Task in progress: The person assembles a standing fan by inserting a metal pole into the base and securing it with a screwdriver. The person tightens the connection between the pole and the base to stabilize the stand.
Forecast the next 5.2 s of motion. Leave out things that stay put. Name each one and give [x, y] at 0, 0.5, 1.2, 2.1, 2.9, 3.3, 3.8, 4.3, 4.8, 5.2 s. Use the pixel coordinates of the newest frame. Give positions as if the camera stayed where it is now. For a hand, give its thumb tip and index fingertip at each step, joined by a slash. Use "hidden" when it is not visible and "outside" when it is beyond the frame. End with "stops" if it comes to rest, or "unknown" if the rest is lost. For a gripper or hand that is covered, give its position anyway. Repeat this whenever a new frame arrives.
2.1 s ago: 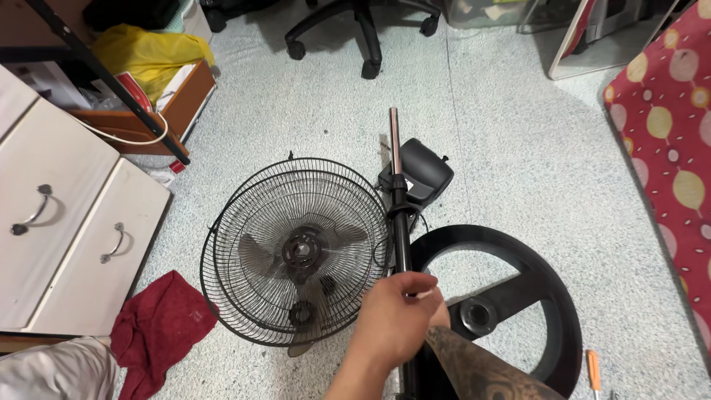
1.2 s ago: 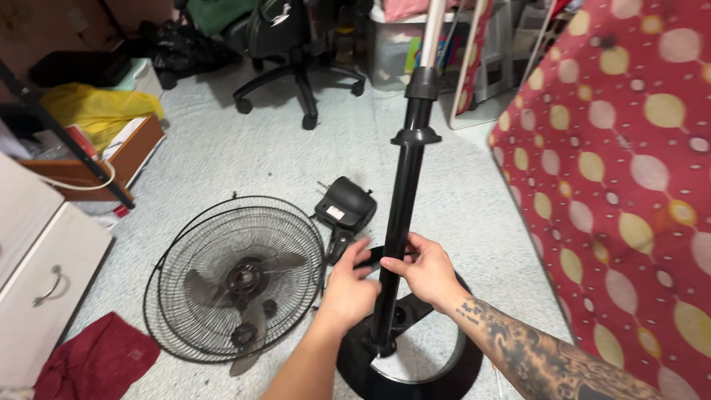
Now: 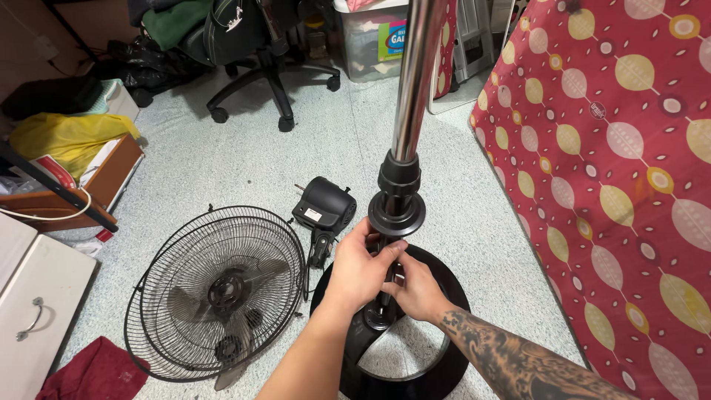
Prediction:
black and chrome fan pole: [397, 213] [398, 228] [392, 238] [397, 245] [393, 245] [393, 242] [393, 248] [393, 251] [390, 254] [400, 249]
left hand: [401, 245]/[394, 224] [404, 268]/[399, 247] [425, 265]/[409, 251] [429, 268]/[414, 260] [425, 263]/[411, 252] [417, 256]/[406, 246] [422, 261]/[408, 249] [422, 264]/[408, 252] [422, 266]/[408, 257] [427, 264]/[412, 249]
right hand: [382, 285]/[384, 257] [385, 297]/[385, 268] [383, 306]/[377, 278] [387, 308]/[381, 283] [467, 139]/[450, 130] outside outside/[442, 17] [459, 85]/[425, 73] [449, 68]/[400, 61] [462, 64]/[449, 46]

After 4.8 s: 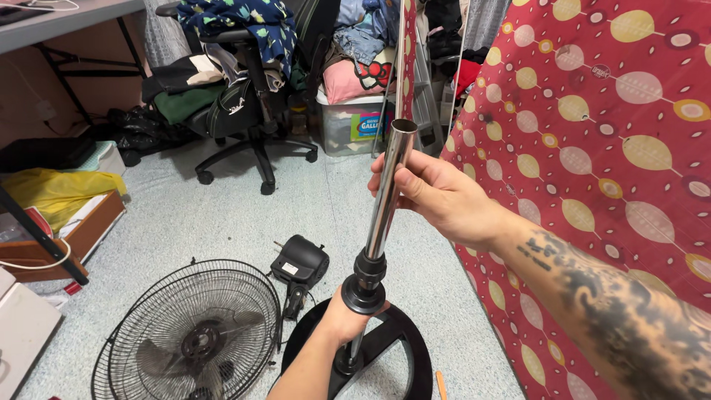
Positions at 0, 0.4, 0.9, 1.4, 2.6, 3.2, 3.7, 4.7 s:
black and chrome fan pole: [364, 289] [372, 286] [381, 282] [372, 286] [368, 285] [367, 283] stops
left hand: [389, 307]/[379, 300] [393, 305]/[382, 293] [390, 305]/[384, 286] [379, 302]/[377, 290] [375, 309]/[372, 292] stops
right hand: [398, 173]/[373, 165] [406, 170]/[400, 159] [403, 170]/[424, 160] [392, 177]/[410, 164] [384, 175]/[400, 159] [389, 173]/[395, 144] [391, 174]/[396, 146] [411, 196]/[408, 172]

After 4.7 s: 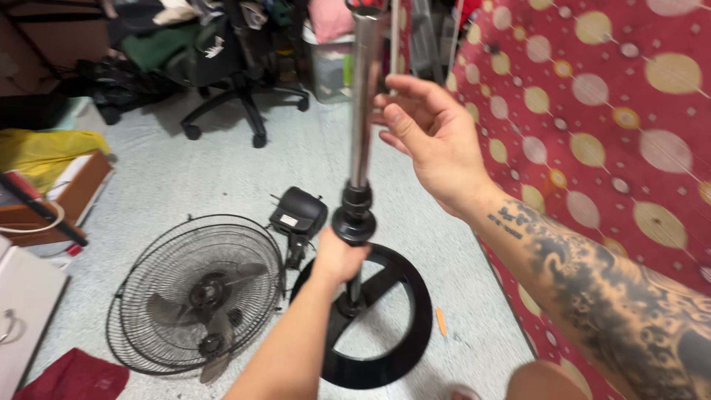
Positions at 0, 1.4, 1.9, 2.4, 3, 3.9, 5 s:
black and chrome fan pole: [354, 220] [315, 230] [334, 224] [364, 217] [361, 213] [355, 218] [357, 228]
left hand: [369, 246]/[364, 234] [361, 255]/[358, 246] [361, 250]/[355, 241] [367, 251]/[360, 239] [372, 245]/[363, 233] [352, 262]/[349, 245] [350, 274]/[348, 261]
right hand: [395, 118]/[391, 92] [458, 343]/[462, 341] [400, 285]/[397, 280] [367, 280]/[365, 272] [351, 283]/[354, 268] [370, 291]/[367, 290] [364, 293]/[365, 289]

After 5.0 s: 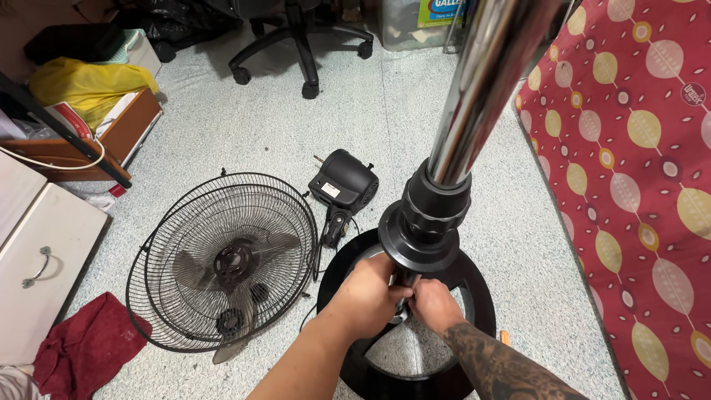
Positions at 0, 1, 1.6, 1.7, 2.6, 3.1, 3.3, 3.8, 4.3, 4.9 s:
black and chrome fan pole: [422, 230] [427, 224] [428, 223] [429, 222] [424, 223] [418, 222] [415, 223] [415, 223] [422, 218] [420, 213]
left hand: [405, 293]/[405, 273] [406, 288]/[407, 253] [407, 289]/[407, 256] [409, 288]/[409, 253] [411, 284]/[407, 243] [411, 284]/[407, 244] [411, 283]/[408, 245] [411, 284]/[410, 246] [413, 277]/[411, 250] [400, 265]/[405, 249]

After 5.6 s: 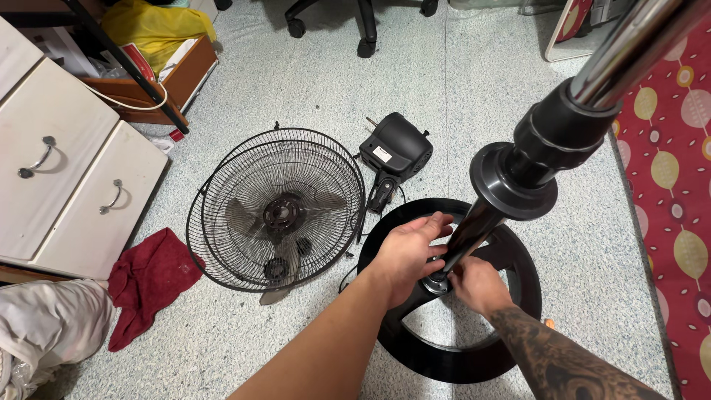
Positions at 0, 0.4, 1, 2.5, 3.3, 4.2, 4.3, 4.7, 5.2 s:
left hand: [439, 215]/[453, 221] [438, 215]/[452, 223] [434, 215]/[450, 225] [450, 238]/[458, 231] [450, 238]/[457, 232] [452, 239]/[458, 233] [451, 239]/[456, 234] [450, 240]/[455, 234] [445, 241]/[454, 232]
right hand: [454, 276]/[456, 269] [455, 275]/[455, 267] [457, 276]/[455, 265] [458, 273]/[461, 268] [457, 272]/[457, 265] [459, 273]/[464, 272] [459, 273]/[463, 271] [456, 274]/[459, 272] [464, 266]/[466, 263]

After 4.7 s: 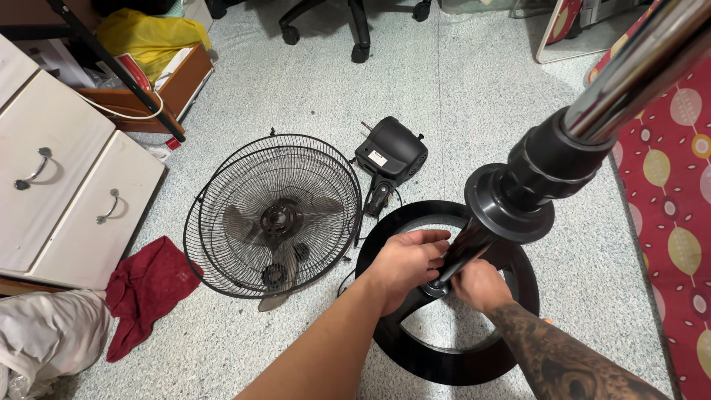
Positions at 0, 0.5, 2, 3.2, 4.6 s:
black and chrome fan pole: [517, 198] [517, 198] [517, 198] [517, 198] [489, 199]
left hand: [445, 244]/[450, 238] [441, 246]/[449, 236] [599, 326]/[592, 313] [582, 309]/[579, 303] [402, 282]/[405, 274]
right hand: [452, 277]/[456, 275] [460, 268]/[462, 266] [681, 368]/[642, 364] [592, 377]/[599, 375] [453, 247]/[469, 211]

